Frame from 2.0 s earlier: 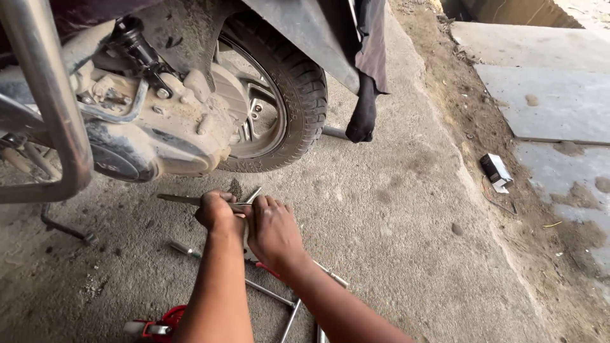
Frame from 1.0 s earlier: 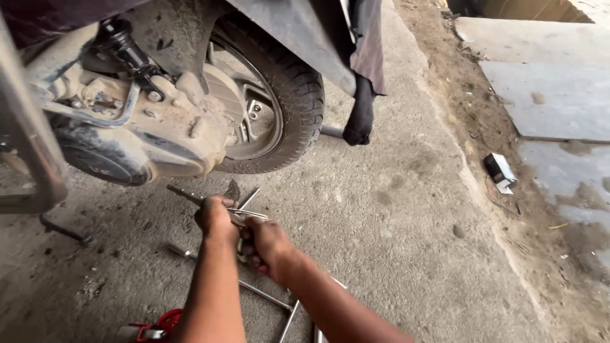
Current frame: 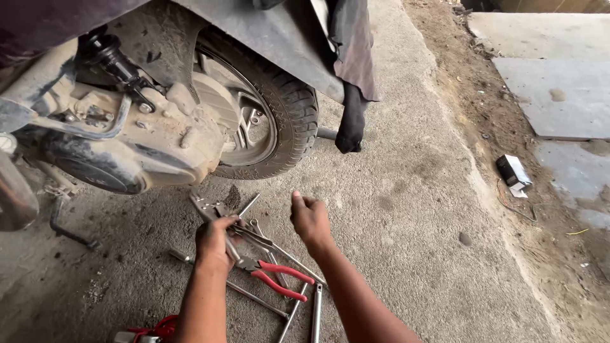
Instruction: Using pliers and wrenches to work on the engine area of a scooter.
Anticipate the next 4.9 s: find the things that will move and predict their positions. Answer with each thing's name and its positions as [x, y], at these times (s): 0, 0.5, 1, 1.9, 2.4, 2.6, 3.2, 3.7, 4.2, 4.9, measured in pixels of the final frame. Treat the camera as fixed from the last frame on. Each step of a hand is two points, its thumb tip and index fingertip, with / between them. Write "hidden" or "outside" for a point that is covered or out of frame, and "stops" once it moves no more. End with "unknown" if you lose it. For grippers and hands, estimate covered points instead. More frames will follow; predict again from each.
silver locking pliers: [221, 227] [241, 215] [217, 216] [214, 222] [219, 228] [228, 224] [227, 226] [251, 223] [233, 219] [224, 209]
left hand: [233, 217]/[230, 213] [256, 218]/[254, 212] [228, 216]/[217, 204] [229, 222]/[211, 214] [233, 214]/[232, 214] [242, 210]/[244, 208] [227, 209]/[246, 211] [195, 186]/[207, 192] [228, 157]/[227, 154] [246, 164]/[241, 158]
right hand: [295, 191]/[294, 214] [274, 218]/[273, 240] [252, 232]/[250, 258] [240, 265]/[252, 273] [273, 207]/[279, 220] [280, 208]/[282, 222] [266, 238]/[255, 259] [245, 260]/[228, 239] [221, 259]/[223, 240] [207, 236]/[233, 200]

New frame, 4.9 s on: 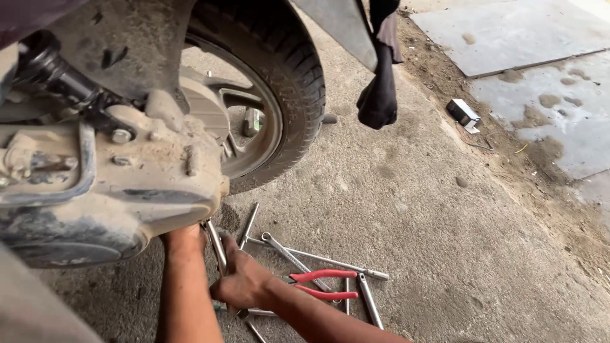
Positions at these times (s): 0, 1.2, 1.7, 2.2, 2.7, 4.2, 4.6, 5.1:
silver locking pliers: [217, 248] [235, 258] [221, 236] [217, 238] [213, 234] [191, 239] [193, 232] [199, 237]
left hand: [220, 183]/[208, 177] [214, 195]/[192, 188] [213, 198]/[191, 193] [202, 189]/[180, 188] [180, 194]/[161, 193] [152, 196]/[143, 191] [165, 206]/[156, 201] [181, 247]/[174, 237]
right hand: [210, 292]/[221, 233] [214, 282]/[217, 241] [214, 285]/[225, 223] [212, 286]/[219, 249] [219, 283]/[217, 247] [213, 289]/[222, 243] [204, 284]/[216, 232] [191, 273]/[201, 247]

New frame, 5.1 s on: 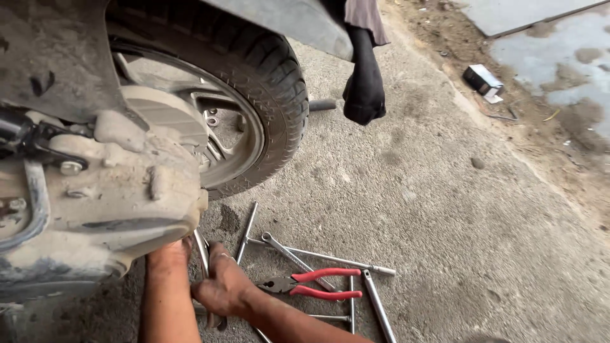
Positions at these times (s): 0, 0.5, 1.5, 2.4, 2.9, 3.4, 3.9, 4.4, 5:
silver locking pliers: [202, 252] [196, 252] [185, 275] [186, 279] [178, 282] [181, 279] [182, 276] [183, 283] [173, 278]
silver offset ring spanner: [301, 266] [301, 266] [301, 266] [301, 266] [280, 289] [255, 259] [236, 241] [227, 268] [190, 275]
left hand: [188, 261]/[183, 249] [200, 246]/[192, 237] [222, 280]/[206, 304] [212, 275]/[199, 301] [210, 278]/[204, 299] [216, 291]/[210, 299] [207, 292]/[204, 297] [209, 286]/[204, 288] [183, 278]/[188, 276]
right hand: [197, 289]/[206, 260] [202, 289]/[212, 256] outside/[177, 328] [177, 331]/[189, 326] [276, 277]/[274, 266] [245, 255]/[247, 253] [230, 226]/[238, 248] [216, 243]/[208, 251] [186, 251]/[184, 262]

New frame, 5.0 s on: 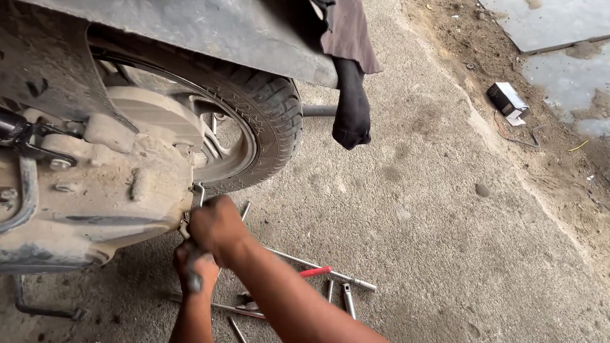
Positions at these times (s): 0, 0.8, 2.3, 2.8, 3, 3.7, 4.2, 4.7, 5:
silver locking pliers: [188, 236] [187, 243] [160, 245] [175, 235] [174, 233] [181, 236] [185, 241] [174, 233] [175, 233]
silver offset ring spanner: [198, 233] [210, 234] [296, 221] [306, 211] [306, 215] [257, 254] [195, 243] [179, 241] [184, 223]
left hand: [196, 239]/[200, 237] [206, 252]/[204, 249] [195, 264]/[187, 266] [208, 265]/[209, 271] [210, 262]/[206, 268] [210, 252]/[203, 257] [206, 250]/[201, 249] [175, 238]/[199, 259] [171, 239]/[195, 262]
right hand: [200, 214]/[197, 223] [201, 241]/[207, 226] [277, 224]/[280, 234] [287, 217]/[288, 221] [285, 220]/[286, 225] [248, 254]/[248, 266] [197, 231]/[193, 225] [182, 223]/[179, 236] [187, 206]/[184, 213]

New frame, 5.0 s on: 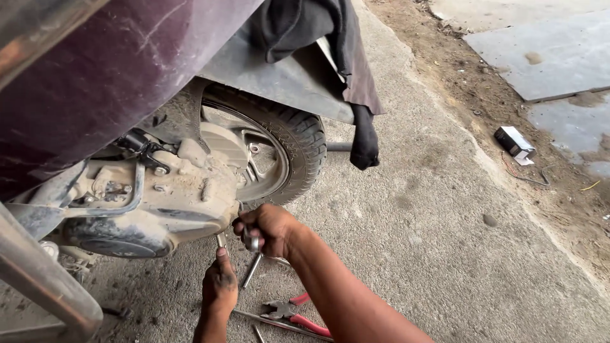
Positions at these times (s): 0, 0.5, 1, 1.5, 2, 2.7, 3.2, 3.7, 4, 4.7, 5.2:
silver locking pliers: [221, 245] [225, 244] [224, 245] [225, 243] [224, 234] [226, 242] [228, 243] [222, 245] [251, 280] [238, 284] [237, 289]
silver offset ring spanner: [246, 227] [246, 250] [254, 246] [261, 240] [266, 238] [241, 239] [241, 230] [242, 246] [260, 245] [271, 237] [274, 237]
left hand: [220, 249]/[235, 273] [222, 251]/[237, 276] [223, 250]/[239, 280] [224, 248]/[239, 282] [222, 243]/[236, 273] [230, 254]/[237, 255] [229, 253]/[241, 252] [220, 257]/[234, 267] [253, 285]/[241, 284] [212, 321]/[203, 302] [207, 332]/[203, 318]
right hand: [241, 217]/[240, 222] [239, 244]/[237, 245] [251, 265]/[257, 267] [255, 248]/[261, 252] [260, 240]/[261, 250] [228, 249]/[227, 250] [237, 219]/[235, 224] [238, 259]/[240, 240] [259, 270]/[263, 257] [276, 259]/[277, 262] [277, 258]/[277, 256]

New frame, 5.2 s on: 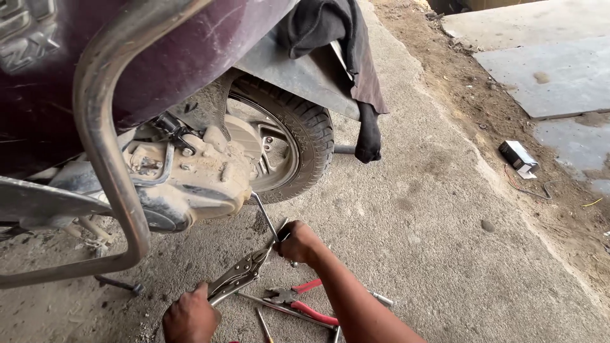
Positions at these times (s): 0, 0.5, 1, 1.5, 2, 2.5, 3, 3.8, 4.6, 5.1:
silver locking pliers: [236, 275] [224, 272] [233, 274] [224, 259] [226, 257] [232, 262] [225, 265] [226, 262] [232, 254] [244, 257]
left hand: [205, 311]/[203, 299] [233, 296]/[225, 298] [237, 276]/[250, 288] [234, 270]/[243, 269] [223, 268]/[242, 261] [248, 272]/[262, 278] [250, 265]/[250, 273] [251, 259]/[254, 267] [259, 261]/[256, 270] [257, 272]/[252, 280]
right hand: [275, 248]/[276, 247] [272, 247]/[275, 244] [270, 242]/[279, 237] [264, 282]/[276, 292] [261, 270]/[261, 289] [268, 291]/[273, 304] [254, 301]/[263, 316] [265, 296]/[270, 301] [274, 285]/[278, 291] [280, 278]/[278, 299]

